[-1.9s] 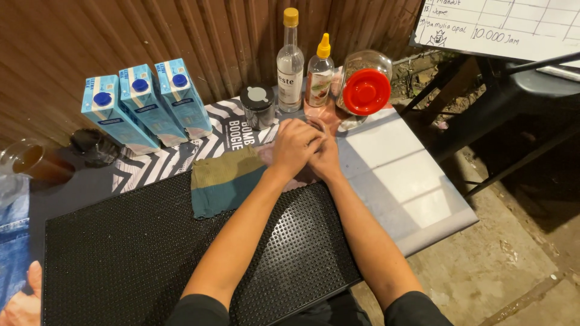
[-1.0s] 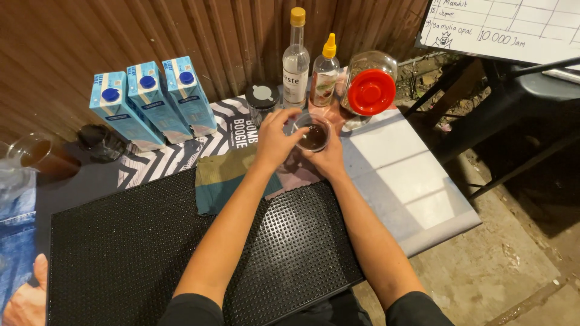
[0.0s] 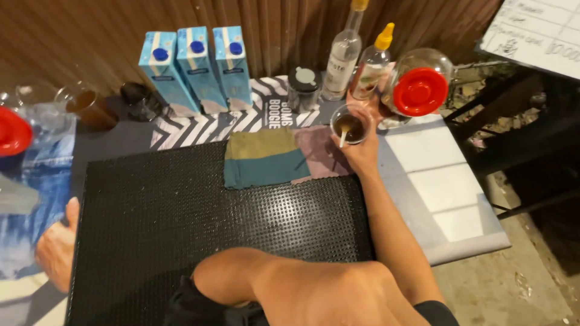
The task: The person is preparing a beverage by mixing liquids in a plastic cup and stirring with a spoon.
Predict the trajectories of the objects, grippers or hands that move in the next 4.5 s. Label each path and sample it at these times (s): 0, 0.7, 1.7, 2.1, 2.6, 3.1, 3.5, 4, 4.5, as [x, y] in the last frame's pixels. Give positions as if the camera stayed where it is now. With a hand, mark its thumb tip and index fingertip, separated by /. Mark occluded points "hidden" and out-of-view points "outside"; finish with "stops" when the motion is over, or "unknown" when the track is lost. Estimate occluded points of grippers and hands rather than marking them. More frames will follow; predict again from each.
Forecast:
clear plastic cup of brown drink: [349, 127] [286, 137] [200, 152] [197, 152] [203, 146] stops
small white plastic spoon: [343, 138] [296, 151] [208, 161] [201, 154] [212, 152] stops
gold screw cap: [360, 4] [360, 4] [360, 4] [360, 4] [360, 4] [360, 4] [360, 4] [360, 4] outside
left hand: outside [289, 169]/[255, 115] [209, 169]/[182, 139] [211, 167]/[180, 139] [190, 156]/[140, 127] [288, 103]/[262, 62] [347, 75]/[335, 42] [365, 26]/[354, 1] [372, 11]/outside
right hand: [333, 135]/[359, 109] [275, 160]/[291, 118] [205, 176]/[198, 162] [204, 162]/[201, 155] [218, 158]/[216, 126] [300, 105]/[306, 82] [362, 70]/[371, 56] [369, 29]/[385, 13] [361, 25]/[378, 1]

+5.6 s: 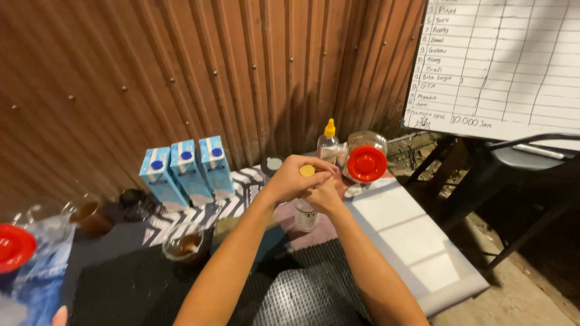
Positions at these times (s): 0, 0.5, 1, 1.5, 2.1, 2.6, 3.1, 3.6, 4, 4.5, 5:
gold screw cap: [307, 170] [291, 201] [286, 210] [291, 207] [283, 203] [286, 212] [278, 202] [297, 203] [292, 203] [284, 200] [298, 204]
left hand: [327, 175]/[331, 173] [306, 192]/[301, 190] [308, 221]/[306, 200] [306, 214]/[306, 205] [301, 207]/[290, 187] [301, 227]/[307, 206] [290, 194]/[287, 191] [305, 226]/[296, 178] [308, 213]/[309, 197] [304, 196]/[288, 185] [305, 231]/[310, 190]
right hand: [295, 185]/[296, 163] [288, 195]/[286, 195] [278, 210]/[279, 203] [281, 210]/[282, 199] [281, 198]/[279, 200] [281, 215]/[281, 196] [286, 192]/[290, 187] [283, 202]/[283, 193] [284, 206]/[283, 192] [289, 189]/[288, 186] [288, 205]/[286, 189]

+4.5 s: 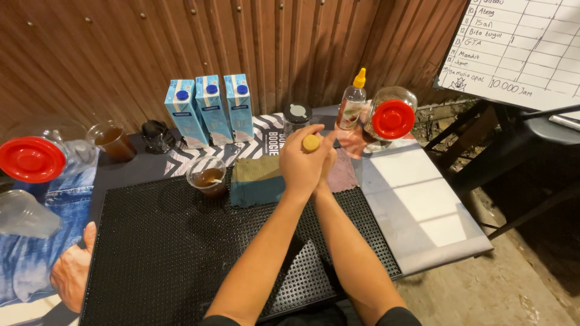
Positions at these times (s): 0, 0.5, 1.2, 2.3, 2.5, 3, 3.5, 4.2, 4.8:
clear glass syrup bottle with white label: hidden hidden hidden hidden hidden [327, 134] [328, 117] [327, 117] [330, 111]
gold screw cap: [311, 142] [326, 146] [312, 144] [315, 140] [309, 136] [290, 108] [299, 125] [304, 132] [344, 149]
left hand: [335, 137]/[319, 126] [333, 170]/[342, 131] [337, 134]/[325, 131] [338, 125]/[324, 137] [333, 121]/[319, 134] [301, 104]/[299, 100] [309, 125]/[303, 116] [311, 133]/[304, 122] [346, 153]/[345, 140]
right hand: [312, 138]/[311, 135] [308, 155]/[308, 139] [323, 139]/[314, 144] [312, 138]/[312, 138] [307, 136]/[308, 134] [321, 105]/[326, 117] [328, 83]/[328, 93] [322, 102]/[344, 81] [354, 155]/[353, 142]

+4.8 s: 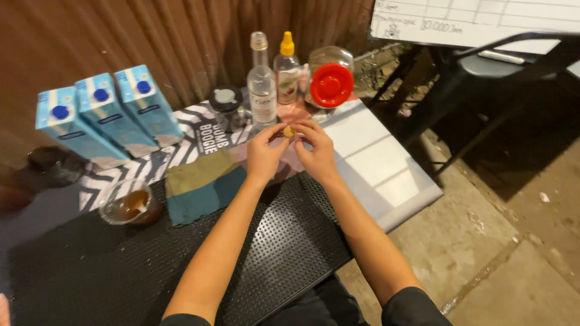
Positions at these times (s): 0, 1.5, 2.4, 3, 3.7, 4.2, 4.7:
clear plastic cup of brown drink: [131, 204] [131, 204] [131, 204] [131, 204] [131, 204] [141, 206] [156, 184]
small white plastic spoon: [142, 208] [142, 208] [142, 208] [142, 208] [142, 214] [142, 219] [156, 197]
clear glass syrup bottle with white label: [262, 92] [262, 92] [266, 92] [262, 103] [196, 151] [204, 173] [227, 161]
gold screw cap: [289, 131] [379, 138] [373, 141] stops
left hand: [289, 140]/[284, 125] [373, 128]/[372, 119] [261, 80]/[248, 65] [248, 92]/[239, 80] [152, 172]/[113, 152] [151, 227]/[84, 205] [158, 203]/[110, 177]
right hand: [297, 141]/[293, 126] [381, 128]/[391, 117] [256, 83]/[268, 59] [239, 74]/[249, 80] [167, 163]/[173, 151] [160, 194]/[170, 183] [178, 177]/[187, 168]

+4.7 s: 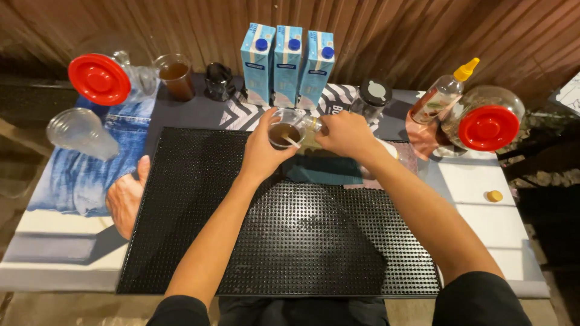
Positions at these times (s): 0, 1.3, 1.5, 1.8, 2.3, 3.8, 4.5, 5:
clear plastic cup of brown drink: [286, 131] [327, 134] stops
small white plastic spoon: [293, 142] [335, 143] [335, 143] [337, 144] [332, 144] [320, 140] stops
clear glass syrup bottle with white label: [353, 142] [407, 145] [412, 145] [421, 151] [415, 150] [414, 149] [419, 157] [415, 150]
left hand: [297, 148]/[273, 108] [338, 149]/[316, 113] stops
right hand: [319, 135]/[327, 131] [352, 133]/[362, 130] [356, 134]/[366, 130] [364, 139]/[374, 138] [356, 138]/[366, 136] [357, 136]/[367, 133] [359, 146]/[370, 142] [356, 136]/[367, 134]

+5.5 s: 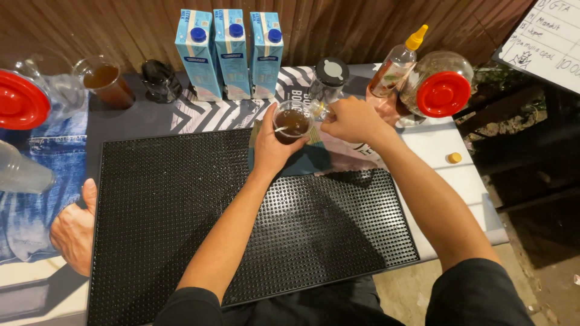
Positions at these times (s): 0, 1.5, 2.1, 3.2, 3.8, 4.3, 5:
clear plastic cup of brown drink: [292, 121] [304, 122] stops
small white plastic spoon: [281, 129] [297, 126] stops
clear glass syrup bottle with white label: [353, 129] [441, 134] [444, 131] [444, 131] [444, 131] [444, 131] [448, 134]
gold screw cap: [454, 158] [454, 158] [454, 158] [467, 157] [519, 119] [497, 86] [483, 94]
left hand: [307, 141]/[273, 103] [491, 119]/[487, 98] [503, 170]/[514, 153] [487, 155]/[493, 148] [555, 123]/[570, 107] [517, 92]/[529, 74] [509, 107]/[510, 88]
right hand: [324, 125]/[334, 118] [461, 107]/[465, 101] [486, 143]/[513, 119] [489, 157]/[497, 150] [548, 124]/[565, 112] [530, 94]/[546, 81] [516, 101]/[521, 85]

